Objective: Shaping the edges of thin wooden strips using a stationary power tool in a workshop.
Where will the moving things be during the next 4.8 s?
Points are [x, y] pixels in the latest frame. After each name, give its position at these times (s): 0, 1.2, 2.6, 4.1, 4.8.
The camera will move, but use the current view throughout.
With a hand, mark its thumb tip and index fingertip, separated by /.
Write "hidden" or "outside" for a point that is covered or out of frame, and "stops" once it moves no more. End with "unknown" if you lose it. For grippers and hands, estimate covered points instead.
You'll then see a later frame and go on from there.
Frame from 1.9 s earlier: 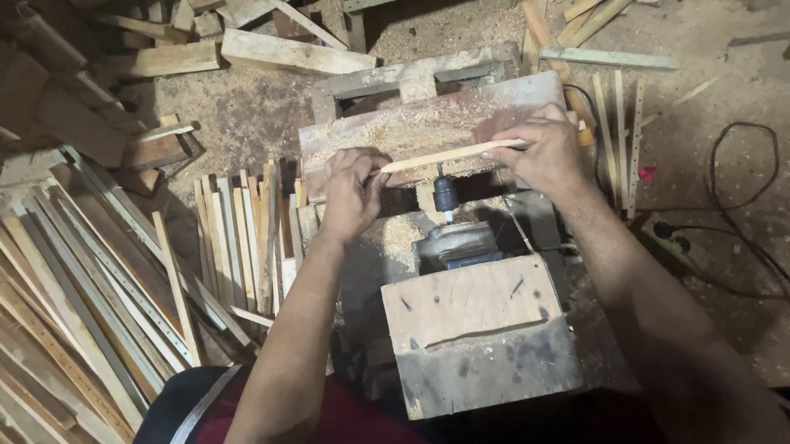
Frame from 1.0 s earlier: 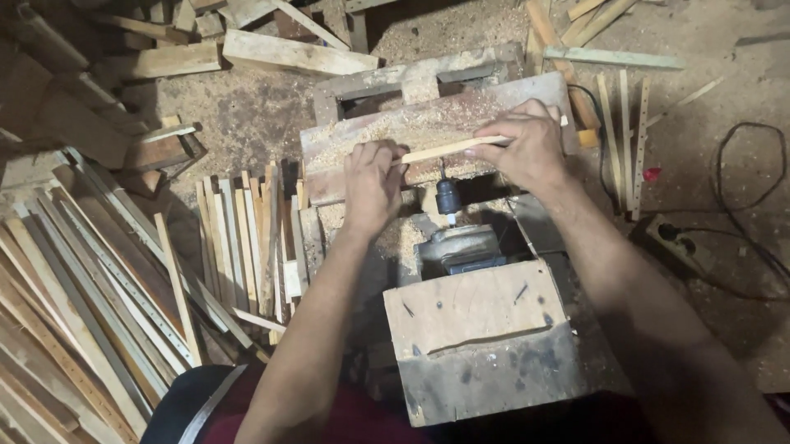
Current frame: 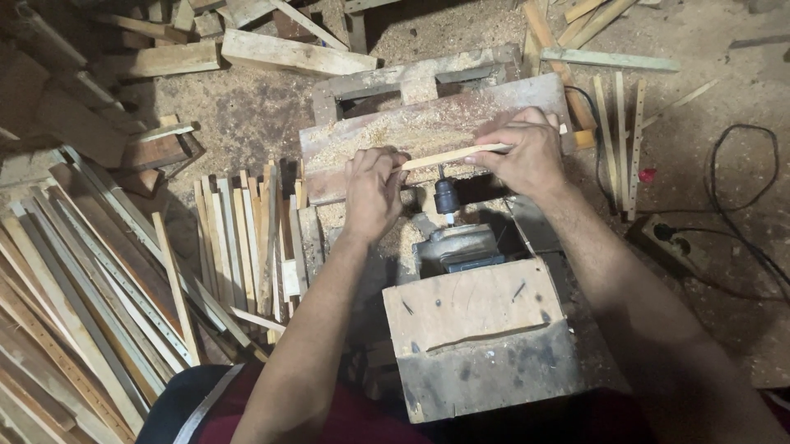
thin tan wooden strip: [463, 153] [445, 146] [440, 155] [420, 154] [419, 157]

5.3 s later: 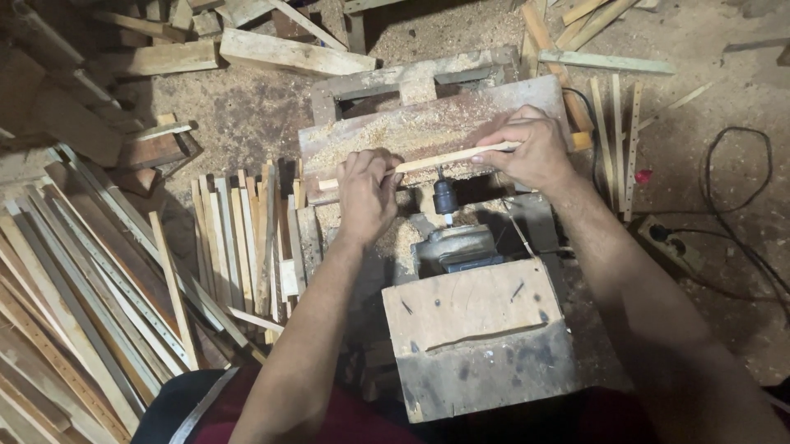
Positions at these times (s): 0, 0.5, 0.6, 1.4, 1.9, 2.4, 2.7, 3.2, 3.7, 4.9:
thin tan wooden strip: [420, 164] [414, 153] [406, 149] [403, 161] [403, 164] [404, 166] [404, 161] [408, 169] [386, 163] [386, 172]
left hand: [397, 174]/[396, 173] [397, 164]/[397, 158] [386, 160]/[385, 153] [399, 170]/[396, 164] [399, 173]/[396, 169] [396, 172]/[396, 171] [400, 168]/[398, 166] [402, 177]/[399, 174] [403, 164]/[404, 156] [401, 176]/[398, 172]
right hand: [481, 158]/[485, 144] [480, 146]/[482, 133] [480, 146]/[483, 123] [476, 156]/[478, 141] [475, 158]/[478, 144] [474, 159]/[476, 145] [477, 158]/[476, 141] [477, 163]/[481, 149] [472, 154]/[473, 138] [472, 162]/[474, 148]

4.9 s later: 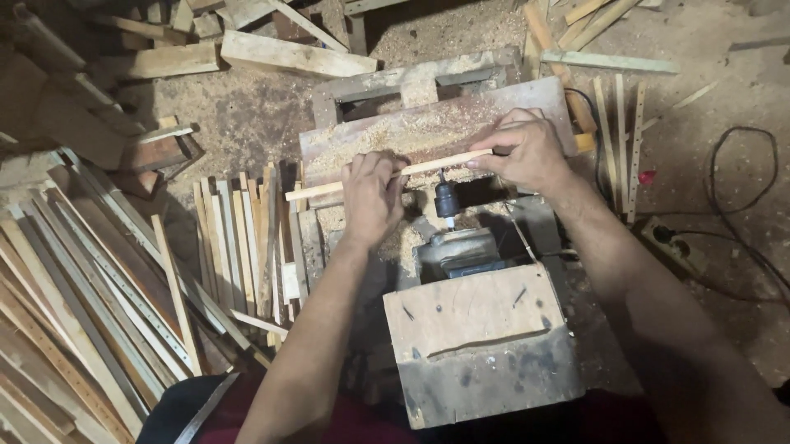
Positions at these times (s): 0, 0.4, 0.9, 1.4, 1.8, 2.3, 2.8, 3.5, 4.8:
thin tan wooden strip: [389, 174] [389, 168] [372, 171] [372, 173] [371, 176] [371, 177] [368, 169] [355, 176] [355, 183]
right hand: [475, 163]/[477, 150] [478, 154]/[479, 139] [468, 160]/[468, 146] [465, 161]/[466, 148] [465, 164]/[467, 151] [467, 162]/[470, 149] [468, 153]/[469, 138] [460, 159]/[461, 149] [461, 168]/[463, 158]

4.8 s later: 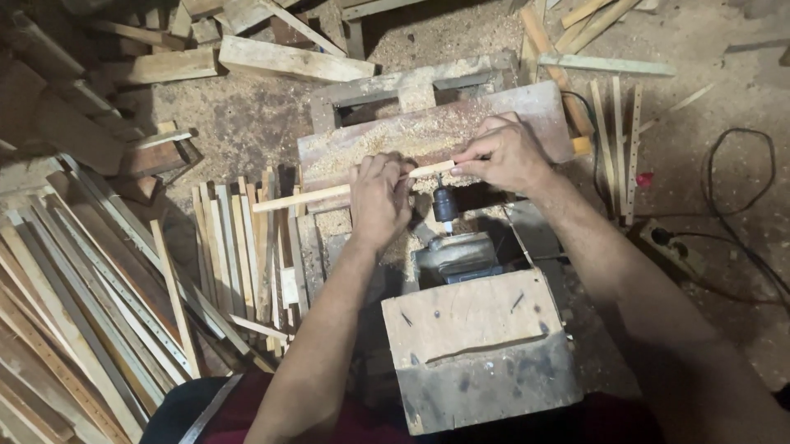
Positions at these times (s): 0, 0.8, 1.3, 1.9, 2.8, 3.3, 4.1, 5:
thin tan wooden strip: [353, 187] [401, 129] [662, 123] [595, 150] hidden hidden hidden [596, 141]
thin pale whitish wooden strip: hidden hidden hidden hidden hidden [190, 280] [153, 247] [464, 146]
left hand: [410, 179]/[412, 177] [436, 139]/[437, 138] [662, 157]/[659, 124] [655, 165]/[624, 148] [148, 330]/[156, 325] [188, 302]/[167, 295] [151, 271]/[150, 260] [360, 176]/[358, 161]
right hand: [459, 171]/[461, 161] [507, 161]/[500, 143] [664, 175]/[667, 169] [616, 174]/[613, 177] [141, 295]/[125, 282] [193, 298]/[185, 282] [160, 276]/[141, 257] [478, 156]/[472, 139]

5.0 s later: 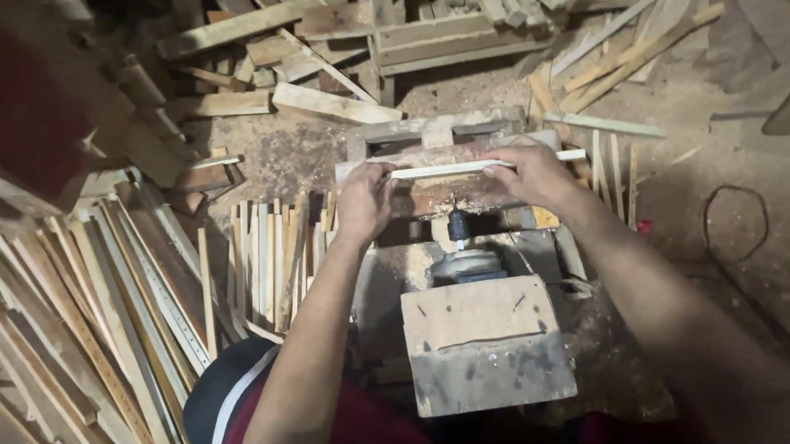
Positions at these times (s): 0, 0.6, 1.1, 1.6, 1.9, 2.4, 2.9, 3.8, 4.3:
thin pale whitish wooden strip: [479, 165] [517, 163] [517, 161] [528, 165] stops
left hand: [394, 185]/[392, 173] [428, 186]/[431, 177] [425, 183]/[423, 160] [439, 187]/[438, 177] [440, 187]/[439, 179] [439, 187]/[437, 183] stops
right hand: [490, 175]/[485, 161] [490, 179]/[488, 167] [485, 171]/[481, 161] [475, 181]/[480, 167] [482, 179]/[485, 167] stops

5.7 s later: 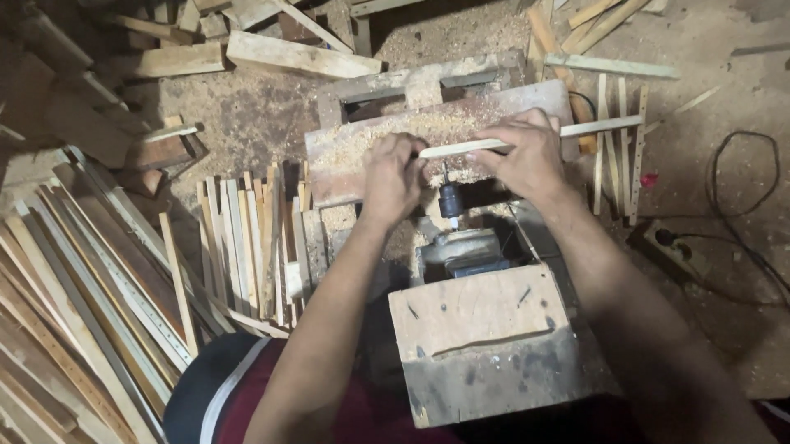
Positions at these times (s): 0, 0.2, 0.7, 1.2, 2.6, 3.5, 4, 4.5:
thin pale whitish wooden strip: [528, 137] [514, 139] [515, 135] [514, 141] [499, 140] [495, 144] stops
left hand: [423, 160]/[423, 154] [414, 166]/[415, 154] [415, 164]/[416, 157] [417, 170]/[417, 165] [407, 166]/[408, 158] [405, 169]/[407, 165] [404, 170]/[405, 165] [404, 165]/[406, 158]

